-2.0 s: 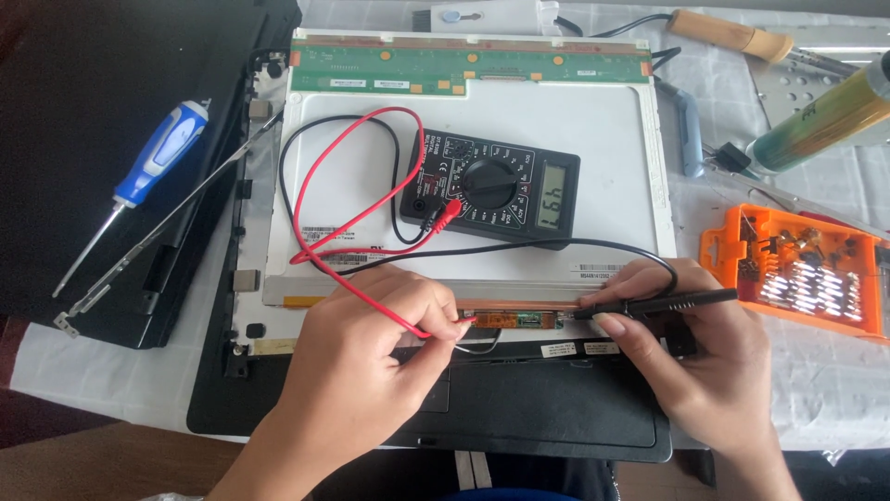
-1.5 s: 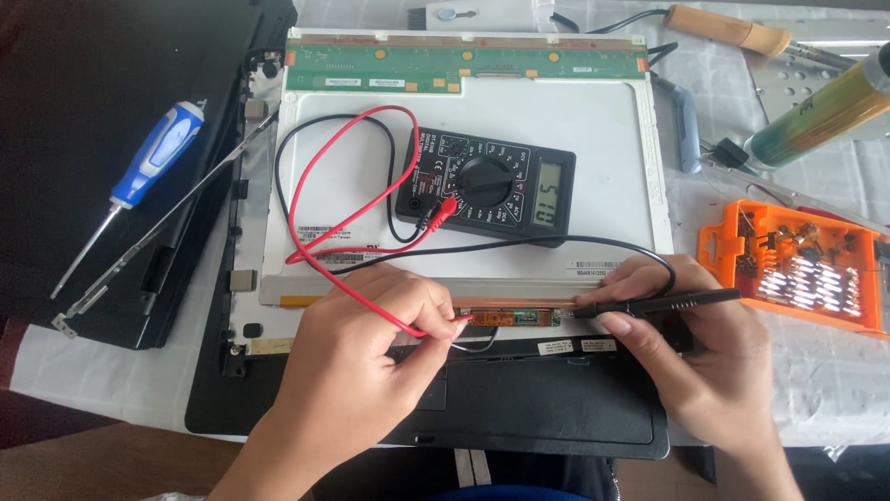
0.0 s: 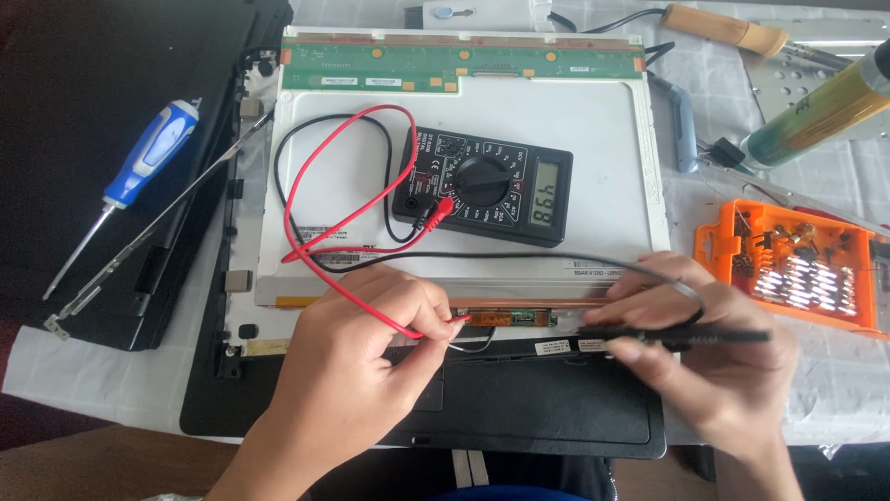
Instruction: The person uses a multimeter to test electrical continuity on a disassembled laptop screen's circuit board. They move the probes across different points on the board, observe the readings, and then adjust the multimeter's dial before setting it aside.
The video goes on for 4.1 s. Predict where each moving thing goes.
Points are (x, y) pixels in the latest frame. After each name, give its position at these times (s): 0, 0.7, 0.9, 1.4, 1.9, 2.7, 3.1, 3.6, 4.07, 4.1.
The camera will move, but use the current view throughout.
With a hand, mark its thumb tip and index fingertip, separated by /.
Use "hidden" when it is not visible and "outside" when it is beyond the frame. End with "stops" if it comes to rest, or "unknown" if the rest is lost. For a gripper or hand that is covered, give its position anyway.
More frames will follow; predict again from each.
black test probe with lead: (677, 335) (623, 356) (624, 356) (617, 348) (621, 341) stops
right hand: (615, 352)/(632, 321) (572, 352)/(599, 354) (571, 352)/(592, 349) (571, 350)/(602, 345) (574, 338)/(607, 338) (573, 337)/(612, 345) (575, 337)/(612, 343) (574, 336)/(610, 342) (573, 336)/(604, 335) (573, 336)/(605, 336)

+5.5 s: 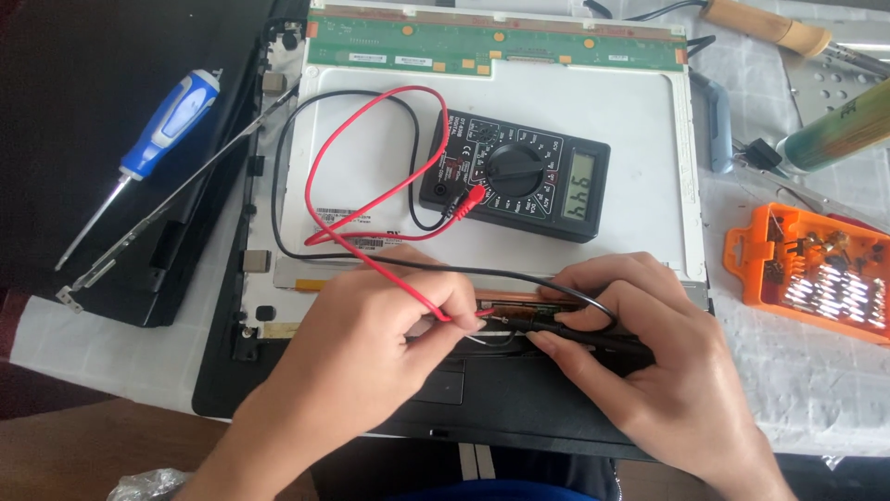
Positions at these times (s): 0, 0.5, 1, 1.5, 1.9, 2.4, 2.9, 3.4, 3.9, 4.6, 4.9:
red test lead: (364, 209) (364, 208) (362, 201) (356, 186) (357, 193) (357, 191) (354, 191) (353, 191) (347, 192) (354, 192) (344, 191)
black test probe with lead: (581, 337) (575, 336) (562, 331) (563, 336) (562, 339) (559, 338) (546, 333) (545, 334) (541, 350) (538, 358) (540, 341)
left hand: (469, 315)/(451, 329) (461, 312)/(474, 318) (460, 311)/(478, 311) (454, 297)/(477, 303) (447, 314)/(480, 310) (450, 309)/(483, 304) (453, 311)/(481, 306) (453, 313)/(484, 310) (456, 314)/(483, 312) (459, 314)/(482, 301) (445, 308)/(462, 306)
right hand: (545, 337)/(582, 342) (537, 340)/(569, 340) (533, 333)/(566, 335) (532, 339)/(566, 337) (532, 344)/(564, 339) (529, 344)/(553, 324) (525, 342)/(538, 322) (526, 340)/(545, 329) (518, 350)/(537, 332) (515, 355)/(534, 339) (520, 344)/(537, 324)

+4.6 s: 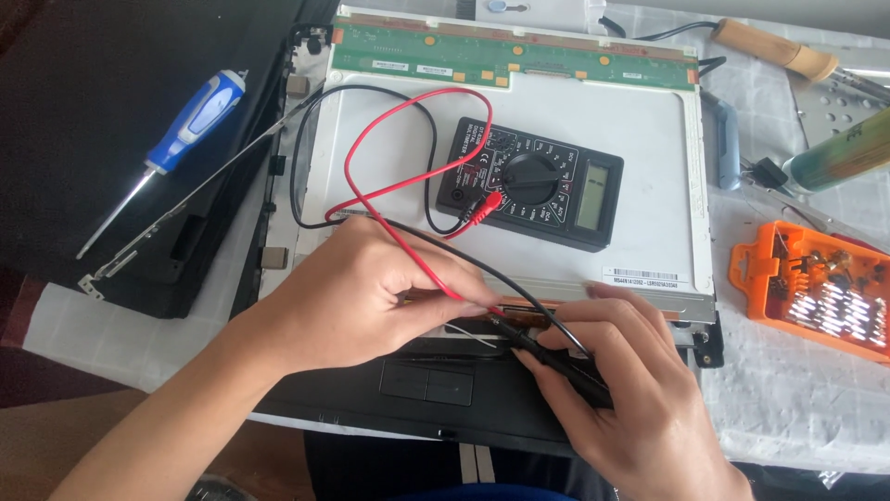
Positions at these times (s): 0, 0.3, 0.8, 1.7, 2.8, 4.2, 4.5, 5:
black digital multimeter: (530, 182) (530, 182) (530, 182) (530, 185) (521, 182) (491, 191) stops
red test lead: (385, 189) (374, 189) (315, 201) (371, 79) stops
black test probe with lead: (552, 359) (553, 344) (598, 281) (302, 172) (291, 125) stops
left hand: (478, 312)/(501, 300) (465, 306)/(480, 305) (343, 268)/(303, 209) (284, 189)/(252, 116) (402, 219)/(435, 202) (484, 186)/(528, 198) (482, 189)/(524, 191) (490, 205)/(519, 145)
right hand: (529, 355)/(548, 340) (533, 345)/(551, 326) (566, 282)/(576, 248) (524, 193)/(518, 165) (549, 256)/(543, 138) (512, 255)/(527, 141) (512, 255)/(530, 139) (513, 255)/(530, 133)

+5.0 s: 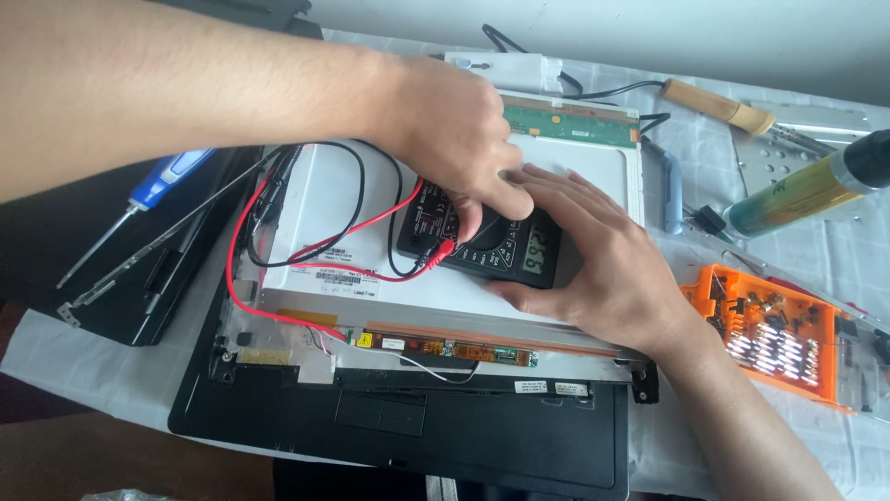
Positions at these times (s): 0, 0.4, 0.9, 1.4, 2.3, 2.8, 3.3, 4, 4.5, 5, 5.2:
left hand: (475, 245)/(503, 189) (471, 242)/(491, 174) (466, 242)/(488, 171) (490, 254)/(509, 221) (484, 259)/(498, 212) (487, 264)/(491, 209) (489, 267)/(491, 211) (500, 257)/(482, 215) (482, 239)/(464, 209) (482, 240)/(463, 211) (477, 234)/(481, 228)

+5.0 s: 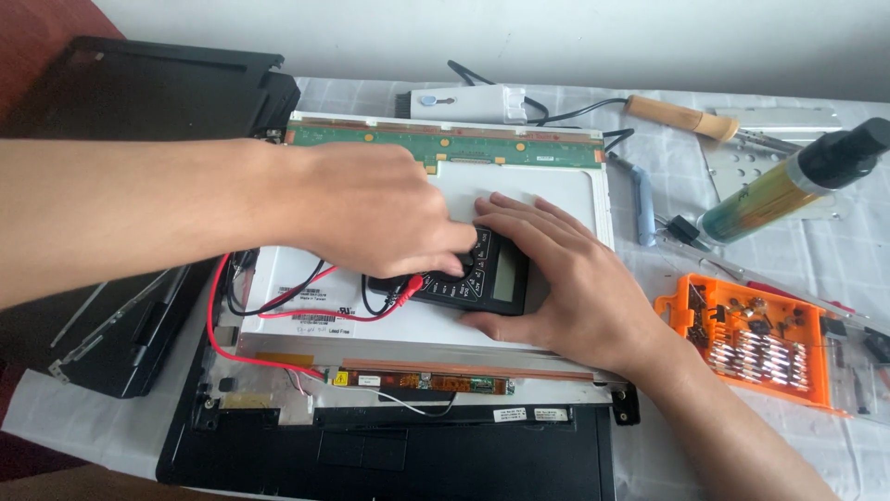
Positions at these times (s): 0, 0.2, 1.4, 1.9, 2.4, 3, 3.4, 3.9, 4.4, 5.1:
black digital multimeter: (448, 270) (450, 271) (552, 181) (524, 224) (585, 195) (518, 233) (515, 248) (569, 243) (580, 222) (511, 232)
red test lead: (218, 276) (218, 276) (451, 229) (468, 255) (515, 211) (491, 312) (499, 286) (531, 300) (522, 241) (491, 235)
black test probe with lead: (245, 262) hidden hidden hidden hidden hidden hidden (256, 441) (300, 367) hidden
left hand: (453, 271)/(434, 243) (447, 267)/(451, 260) (458, 249)/(481, 216) (488, 305)/(473, 291) (441, 264)/(456, 228) (466, 311)/(466, 125) (470, 294)/(477, 162) (472, 327)/(458, 336) (431, 244)/(439, 246) (457, 241)/(459, 254)
right hand: (466, 327)/(476, 217) (464, 327)/(473, 219) (558, 266)/(617, 155) (508, 295)/(516, 179) (718, 249)/(543, 175) (565, 207)/(504, 233) (495, 327)/(520, 199) (676, 284)/(509, 224) (665, 205)/(531, 217) (525, 304)/(527, 195)

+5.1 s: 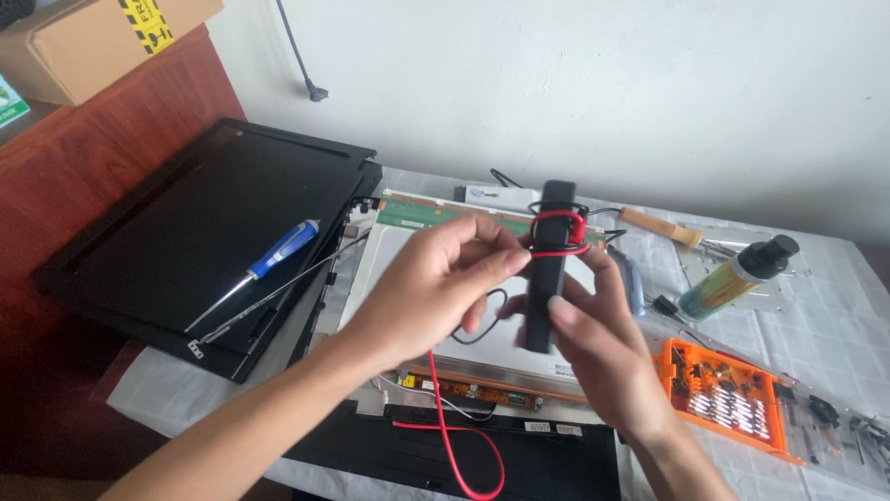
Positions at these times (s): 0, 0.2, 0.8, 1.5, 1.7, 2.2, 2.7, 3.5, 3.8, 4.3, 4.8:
black digital multimeter: (548, 266) (563, 270) (616, 240) (553, 252) (574, 255) (622, 249) (568, 273) (605, 300) (663, 334) (610, 344) (723, 384)
red test lead: (547, 253) (558, 250) (578, 228) (557, 246) (573, 250) (594, 263) (564, 248) (611, 304) (688, 334) (623, 340) (720, 371)
black test probe with lead: hidden hidden hidden hidden hidden (483, 303) (508, 296) hidden hidden hidden hidden
left hand: (523, 258)/(517, 271) (535, 255)/(528, 261) (510, 236)/(520, 258) (525, 250)/(545, 191) (554, 260)/(570, 197) (517, 276)/(514, 272) (531, 251)/(548, 246) (622, 292)/(623, 268) (689, 311)/(694, 306) (624, 331)/(605, 263) (517, 304)/(506, 263)
right hand: (558, 310)/(558, 246) (562, 347)/(555, 247) (685, 262)/(586, 220) (574, 260)/(518, 253) (550, 306)/(529, 263) (691, 263)/(588, 245) (609, 301)/(552, 350) (602, 335)/(623, 275) (787, 351)/(680, 299) (675, 322)/(607, 304) (739, 413)/(749, 362)

